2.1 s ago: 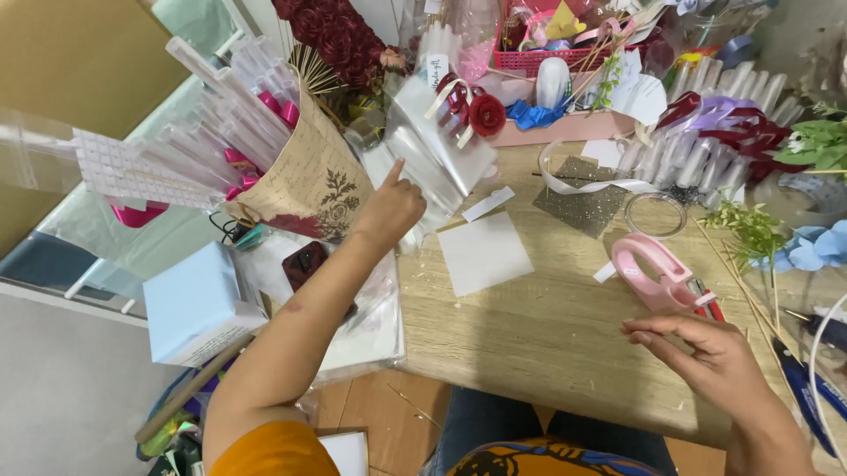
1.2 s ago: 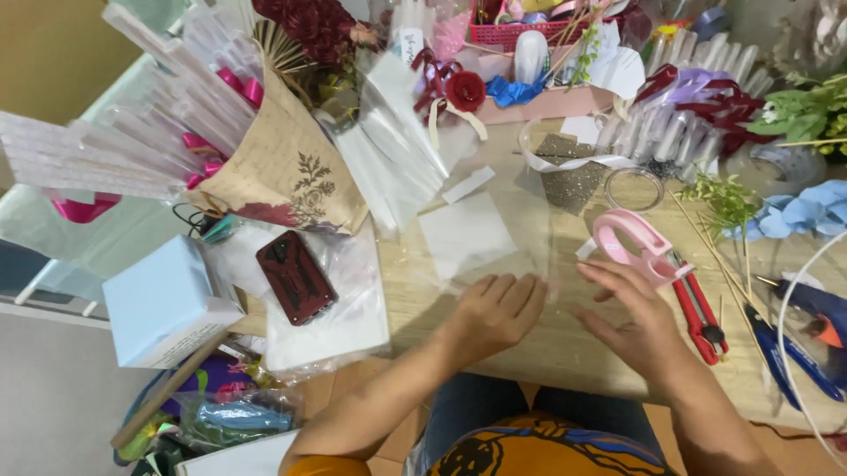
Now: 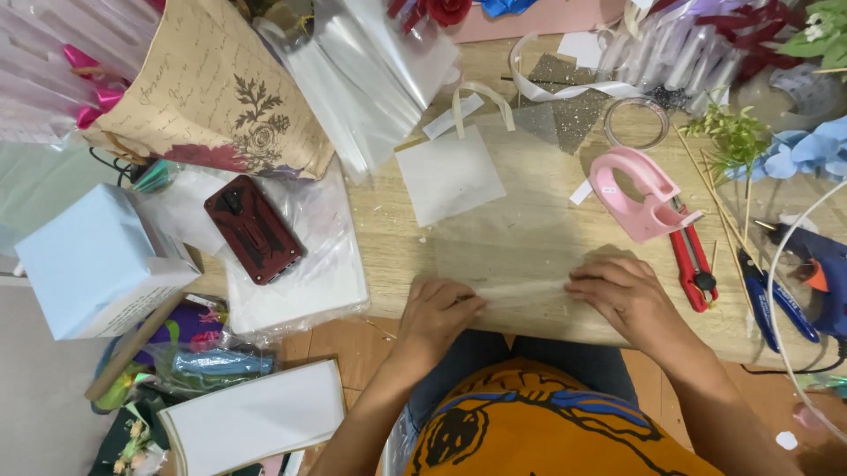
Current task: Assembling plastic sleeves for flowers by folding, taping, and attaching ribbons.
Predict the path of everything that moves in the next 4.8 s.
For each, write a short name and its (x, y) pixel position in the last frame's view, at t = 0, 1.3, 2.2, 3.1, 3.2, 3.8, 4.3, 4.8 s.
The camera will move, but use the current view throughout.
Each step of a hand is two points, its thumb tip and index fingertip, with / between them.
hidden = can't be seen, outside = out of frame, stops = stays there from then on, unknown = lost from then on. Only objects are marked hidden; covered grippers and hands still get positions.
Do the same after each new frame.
left hand: (476, 306)/(480, 302) (460, 307)/(460, 305) (491, 304)/(502, 307) (500, 311)/(507, 306) (499, 311)/(505, 309) (502, 308)/(503, 307) (503, 307)/(503, 306) (479, 303)/(481, 306)
right hand: (579, 290)/(567, 283) (582, 294)/(573, 287) (580, 300)/(576, 293) (546, 302)/(536, 286) (546, 303)/(538, 283) (572, 303)/(560, 298) (575, 312)/(567, 301) (574, 310)/(570, 301)

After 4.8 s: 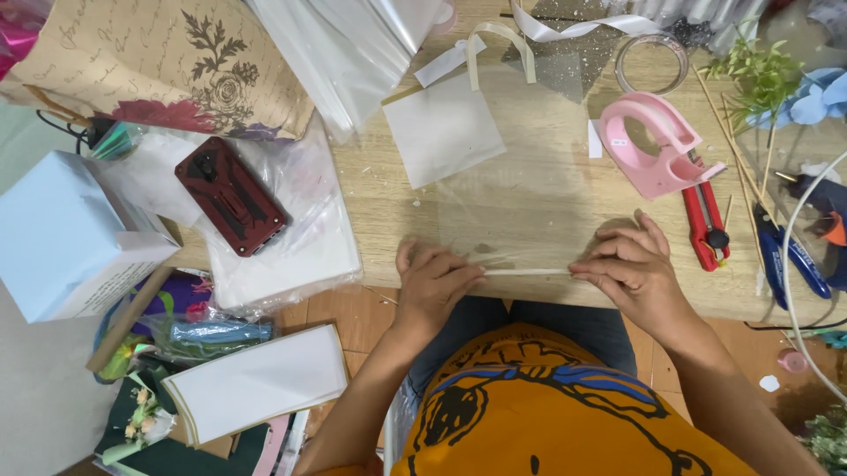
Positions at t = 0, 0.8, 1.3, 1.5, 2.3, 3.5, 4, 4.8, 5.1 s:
left hand: (479, 270)/(481, 273) (471, 275)/(472, 272) (467, 272)/(465, 281) (466, 274)/(466, 285) (468, 276)/(465, 281) (478, 282)/(483, 282) (460, 267)/(467, 269) (454, 260)/(456, 267) (452, 261)/(454, 268)
right hand: (579, 274)/(574, 265) (579, 271)/(579, 263) (575, 269)/(584, 269) (570, 269)/(585, 272) (573, 266)/(585, 265) (555, 278)/(546, 272) (550, 267)/(549, 259) (576, 263)/(577, 261) (573, 263)/(576, 260)

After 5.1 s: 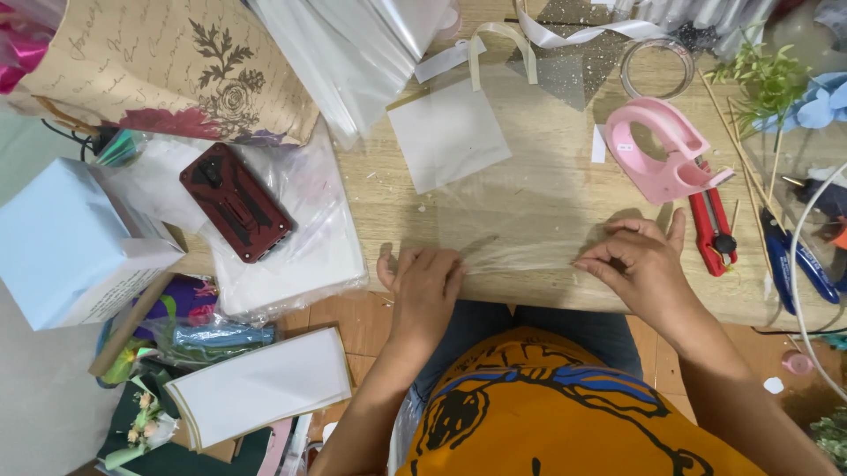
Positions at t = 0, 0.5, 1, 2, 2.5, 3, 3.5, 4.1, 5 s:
clear plastic sleeve with cream ribbon handles: (510, 165) (509, 165) (511, 167) (508, 173) (510, 174) (513, 175) (514, 183) (513, 187) (516, 177)
left hand: (458, 267)/(460, 274) (463, 271)/(478, 274) (482, 267)/(483, 269) (483, 264)/(487, 268) (491, 271)/(485, 268) (491, 271)/(486, 269) (509, 269)/(511, 271) (506, 271)/(503, 273) (510, 265)/(514, 261)
right hand: (580, 269)/(582, 266) (561, 275)/(566, 261) (570, 268)/(571, 263) (561, 272)/(562, 266) (566, 262)/(569, 257) (566, 269)/(561, 264) (558, 277)/(563, 263) (550, 279)/(550, 263) (545, 257)/(545, 248)

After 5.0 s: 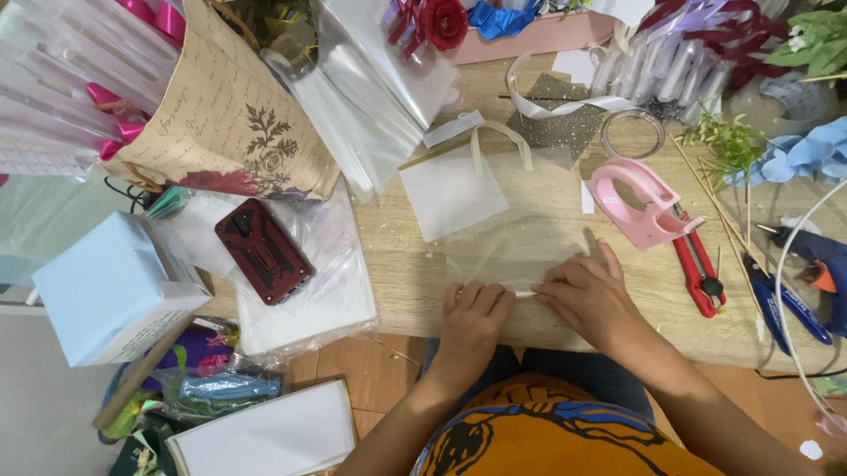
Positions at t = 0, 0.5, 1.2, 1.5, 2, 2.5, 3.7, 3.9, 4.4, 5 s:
clear plastic sleeve with cream ribbon handles: (511, 225) (509, 221) (510, 242) (511, 238) (510, 233) (502, 248) (506, 254) (506, 248) (505, 244) (502, 239)
left hand: (509, 303)/(512, 300) (506, 285)/(508, 276) (493, 315)/(515, 309) (499, 303)/(517, 301) (512, 291)/(517, 283) (505, 295)/(508, 290) (501, 294)/(512, 290) (507, 285)/(515, 279) (505, 276)/(511, 266) (499, 269)/(511, 251)
right hand: (541, 297)/(541, 289) (541, 291)/(532, 280) (542, 312)/(537, 302) (546, 294)/(536, 293) (538, 286)/(534, 277) (536, 296)/(534, 286) (538, 293)/(537, 283) (538, 286)/(533, 277) (543, 273)/(535, 263) (531, 262)/(525, 249)

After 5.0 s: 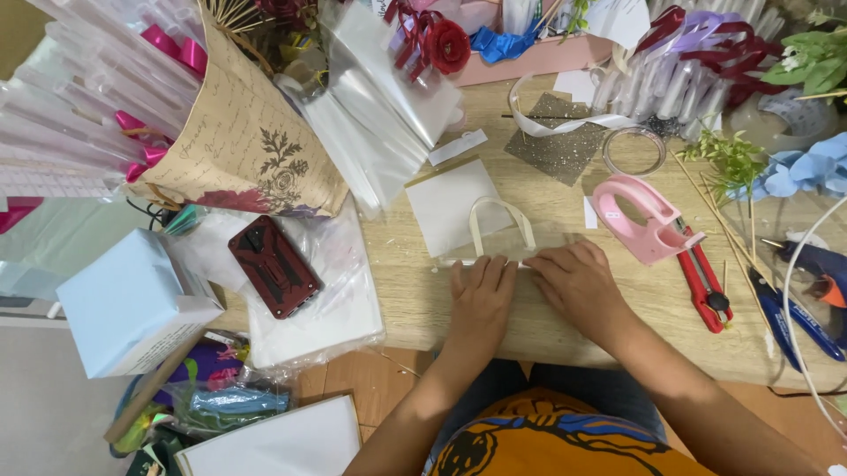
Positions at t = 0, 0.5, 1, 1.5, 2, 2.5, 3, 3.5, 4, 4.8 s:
clear plastic sleeve with cream ribbon handles: (507, 253) (504, 250) (484, 254) (508, 242) (530, 233) (528, 241) (529, 241) (526, 243) (492, 178) (519, 188)
left hand: (504, 282)/(515, 264) (506, 269)/(512, 248) (505, 278)/(482, 255) (521, 258)/(520, 255) (534, 255)/(536, 248) (532, 258)/(537, 251) (534, 259)/(536, 253) (526, 254)/(534, 251) (497, 171)/(503, 172) (491, 176)/(473, 158)
right hand: (536, 275)/(530, 263) (533, 259)/(530, 251) (524, 272)/(515, 263) (536, 273)/(530, 257) (537, 259)/(541, 221) (524, 266)/(524, 227) (521, 261)/(523, 223) (515, 259)/(517, 219) (554, 210)/(550, 184) (584, 196)/(580, 184)

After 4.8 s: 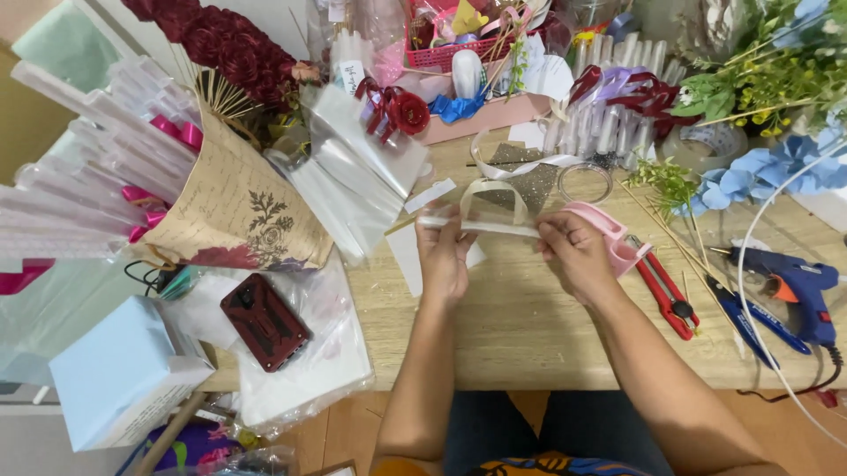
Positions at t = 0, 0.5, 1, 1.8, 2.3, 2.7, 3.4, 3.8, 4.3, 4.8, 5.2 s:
clear plastic sleeve with cream ribbon handles: (483, 225) (478, 223) (498, 212) (507, 222) (498, 219) (492, 227) (490, 222) (492, 219) (500, 220) stops
pink tape dispenser: (607, 238) (625, 223) stops
left hand: (457, 217)/(440, 203) (454, 216)/(441, 209) (449, 215)/(431, 215) (449, 221)/(442, 215) (485, 219)/(472, 212) (474, 223)/(462, 219) (469, 224)/(456, 217) (467, 216)/(459, 212) (446, 215)/(439, 206) (449, 215)/(443, 220) (457, 219)/(445, 223)
right hand: (541, 226)/(536, 216) (540, 214)/(532, 204) (568, 208)/(562, 200) (563, 203)/(555, 203) (558, 207)/(553, 206) (553, 211)/(543, 205) (551, 223)/(550, 201) (548, 229)/(551, 200) (559, 226)/(563, 209) (564, 222)/(564, 212) (565, 221)/(566, 207)

